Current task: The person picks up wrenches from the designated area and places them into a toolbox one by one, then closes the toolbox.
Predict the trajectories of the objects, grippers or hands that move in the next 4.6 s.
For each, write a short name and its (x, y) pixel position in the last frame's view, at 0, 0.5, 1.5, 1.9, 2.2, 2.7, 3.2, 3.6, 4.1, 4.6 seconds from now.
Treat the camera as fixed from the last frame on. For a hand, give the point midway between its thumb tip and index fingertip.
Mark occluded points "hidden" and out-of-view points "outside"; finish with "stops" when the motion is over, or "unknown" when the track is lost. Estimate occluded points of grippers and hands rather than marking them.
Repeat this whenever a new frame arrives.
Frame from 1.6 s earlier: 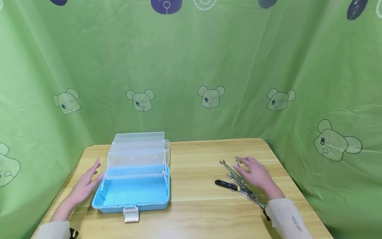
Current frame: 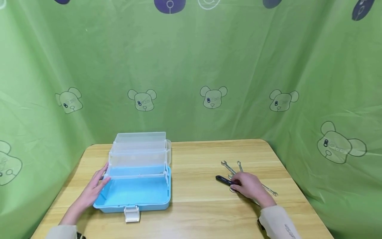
adjustable wrench with black handle: (230, 183) (231, 184) (231, 187) (230, 184) (229, 182) (229, 179) (227, 175) (224, 169) (219, 167) (210, 167)
right hand: (239, 183) (243, 186) (243, 189) (242, 185) (241, 182) (241, 177) (242, 174) (240, 171) (237, 169) (226, 168)

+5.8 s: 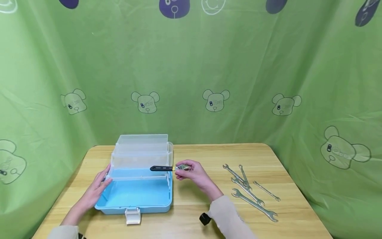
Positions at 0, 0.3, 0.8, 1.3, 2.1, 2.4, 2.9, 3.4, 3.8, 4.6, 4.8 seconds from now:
adjustable wrench with black handle: (169, 169) (162, 169) (155, 168) (149, 167) (143, 166) (142, 166) (140, 166) stops
right hand: (185, 168) (177, 168) (169, 167) (164, 167) (160, 166) (160, 165) (159, 166) (160, 166) stops

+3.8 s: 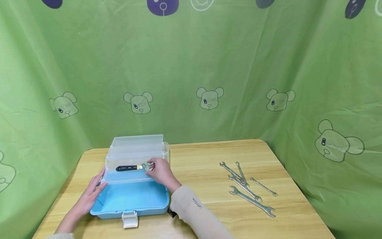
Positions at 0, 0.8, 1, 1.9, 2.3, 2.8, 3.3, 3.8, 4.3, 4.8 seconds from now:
smaller silver open-end wrench: (233, 173) (233, 173) (233, 173) (233, 173) (233, 173) (234, 173) (233, 173) (235, 167) (234, 166) (232, 165)
right hand: (156, 167) (159, 168) (159, 167) (213, 163) (245, 170) (247, 177) (247, 176) (245, 165) stops

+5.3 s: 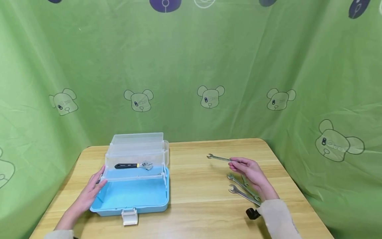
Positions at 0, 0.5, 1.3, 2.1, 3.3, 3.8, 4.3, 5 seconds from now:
smaller silver open-end wrench: (225, 159) (213, 159) (177, 163) (150, 170) (136, 172) (133, 173) stops
right hand: (240, 160) (230, 159) (195, 162) (168, 169) (154, 169) stops

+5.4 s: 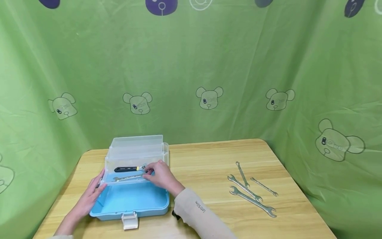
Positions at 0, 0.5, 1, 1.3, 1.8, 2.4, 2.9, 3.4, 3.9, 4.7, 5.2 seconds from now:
medium silver open-end wrench: (245, 189) (245, 189) (245, 189) (245, 189) (245, 189) (245, 189) (245, 188) (247, 187) (247, 185) (247, 180) (247, 178)
right hand: (154, 173) (171, 169) (235, 173) (255, 184) (261, 191) (264, 193) (264, 195) (264, 195) (265, 192) (262, 182) (262, 179)

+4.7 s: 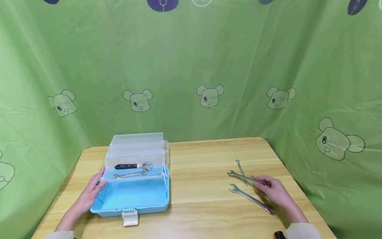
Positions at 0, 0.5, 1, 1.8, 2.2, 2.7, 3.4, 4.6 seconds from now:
medium silver open-end wrench: (247, 179) (247, 177) (246, 177) (239, 170) (237, 169) (235, 168) (221, 165) (177, 161)
right hand: (262, 180) (262, 177) (261, 177) (258, 174) (258, 174) (255, 173) (240, 169) (197, 162)

